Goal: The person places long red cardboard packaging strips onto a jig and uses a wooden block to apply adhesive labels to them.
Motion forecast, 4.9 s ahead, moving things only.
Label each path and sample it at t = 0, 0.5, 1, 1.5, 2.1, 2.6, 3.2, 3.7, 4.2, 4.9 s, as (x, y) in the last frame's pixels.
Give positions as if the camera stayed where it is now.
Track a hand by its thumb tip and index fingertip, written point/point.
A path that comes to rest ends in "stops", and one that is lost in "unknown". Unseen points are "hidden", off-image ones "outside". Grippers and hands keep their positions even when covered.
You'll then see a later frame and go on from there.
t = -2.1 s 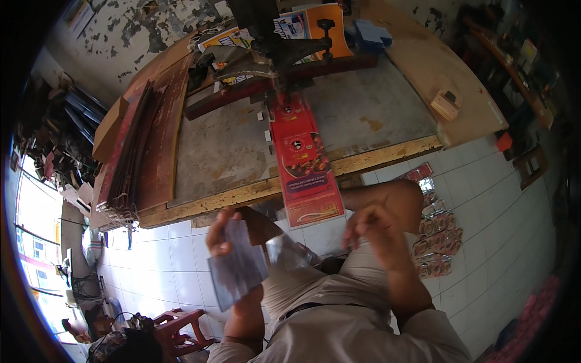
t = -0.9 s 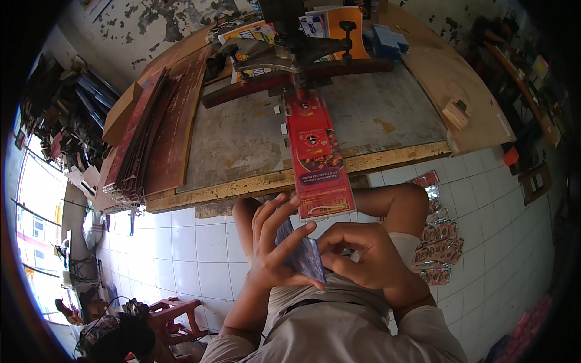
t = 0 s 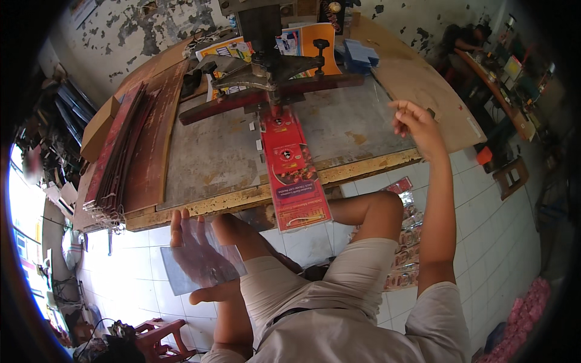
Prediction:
stack of clear plastic sheets: (202, 259) (227, 256) (241, 252) (282, 253) (282, 259) (275, 267) (292, 264) (269, 271) (196, 257) (277, 252)
clear plastic sheet: (386, 111) (373, 101) hidden hidden hidden hidden hidden hidden hidden hidden
clear plastic sheet: hidden hidden hidden hidden hidden (338, 210) (307, 244) (299, 253) (361, 148) hidden
left hand: (189, 304)/(170, 223) (219, 303)/(210, 219) (246, 290)/(235, 217) (312, 289)/(286, 222) (311, 297)/(287, 230) (303, 305)/(275, 237) (320, 296)/(301, 238) (282, 291)/(264, 241) (182, 308)/(165, 219) (310, 285)/(279, 221)
right hand: (397, 114)/(388, 109) (381, 88)/(366, 79) (403, 129)/(405, 116) (302, 266)/(293, 248) (300, 266)/(296, 257) (356, 210)/(345, 212) (310, 269)/(302, 253) (313, 248)/(310, 244) (376, 136)/(362, 118) (343, 208)/(338, 198)

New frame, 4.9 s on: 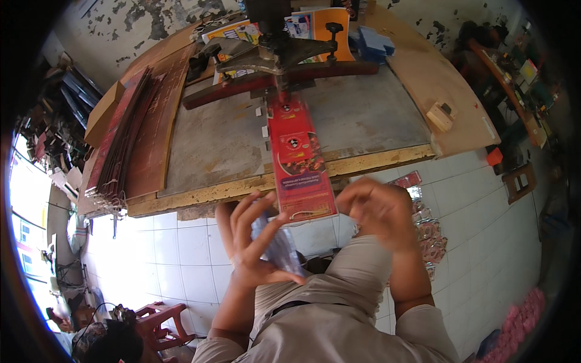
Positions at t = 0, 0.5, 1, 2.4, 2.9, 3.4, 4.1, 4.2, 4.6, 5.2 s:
stack of clear plastic sheets: (280, 247) (292, 259) (290, 257) (292, 261) (267, 263) (293, 262) (230, 260) (235, 258) (289, 257) (290, 262)
clear plastic sheet: hidden hidden hidden hidden hidden hidden (325, 236) (336, 230) (314, 244) (315, 249)
left hand: (312, 283)/(283, 214) (319, 293)/(301, 228) (315, 293)/(297, 228) (316, 296)/(301, 234) (288, 308)/(265, 235) (317, 294)/(301, 235) (253, 308)/(225, 232) (265, 306)/(236, 229) (317, 286)/(299, 230) (314, 296)/(296, 234)
right hand: (353, 204)/(348, 193) (306, 264)/(303, 246) (305, 262)/(301, 253) (307, 271)/(303, 257) (332, 229)/(334, 222) (309, 272)/(305, 256) (358, 221)/(360, 211) (366, 222)/(367, 212) (311, 266)/(307, 256) (308, 259)/(304, 249)

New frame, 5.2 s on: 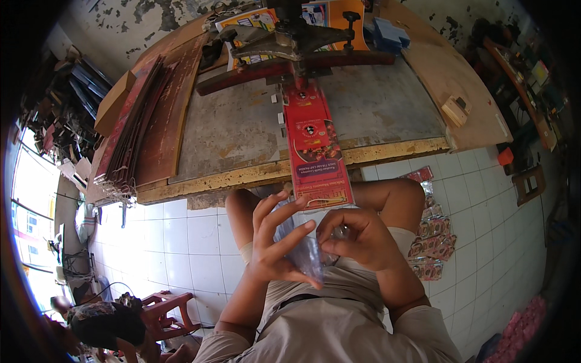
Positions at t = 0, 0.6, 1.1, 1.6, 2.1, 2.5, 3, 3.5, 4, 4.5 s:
stack of clear plastic sheets: (304, 250) (301, 248) (305, 251) (307, 253) (306, 252) (306, 253) (271, 245) (305, 244) (313, 255) (308, 254)
clear plastic sheet: (330, 238) (327, 237) (330, 238) (330, 237) (328, 238) (331, 237) (394, 111) hidden hidden hidden
left hand: (327, 287)/(311, 222) (326, 281)/(309, 218) (329, 286)/(316, 221) (328, 285)/(318, 222) (329, 287)/(320, 222) (328, 291)/(317, 224) (298, 289)/(269, 208) (331, 279)/(314, 213) (334, 287)/(322, 223) (337, 289)/(318, 225)
right hand: (322, 249)/(319, 238) (333, 257)/(324, 240) (316, 263)/(313, 243) (318, 259)/(315, 242) (319, 260)/(318, 243) (318, 259)/(317, 244) (423, 112)/(420, 96) (350, 218)/(345, 209) (331, 249)/(325, 237) (317, 252)/(316, 239)

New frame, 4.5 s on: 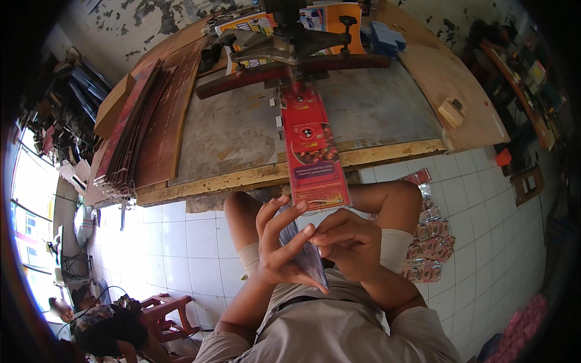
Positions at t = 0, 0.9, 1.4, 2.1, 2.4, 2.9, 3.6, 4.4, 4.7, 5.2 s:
stack of clear plastic sheets: (306, 254) (301, 251) (307, 250) (281, 250) (303, 247) (307, 251) (241, 236) (292, 239) (309, 246) (307, 249)
left hand: (335, 289)/(315, 225) (324, 296)/(313, 219) (330, 290)/(314, 219) (309, 290)/(285, 217) (329, 279)/(310, 221) (332, 281)/(318, 223) (235, 270)/(227, 191) (323, 273)/(300, 208) (332, 281)/(319, 219) (330, 286)/(318, 222)
right hand: (315, 252)/(313, 239) (329, 247)/(326, 237) (323, 251)/(326, 235) (363, 213)/(358, 207) (349, 238)/(341, 230) (327, 249)/(321, 241) (407, 174)/(397, 179) (382, 179)/(378, 172) (324, 249)/(321, 235) (318, 252)/(319, 240)

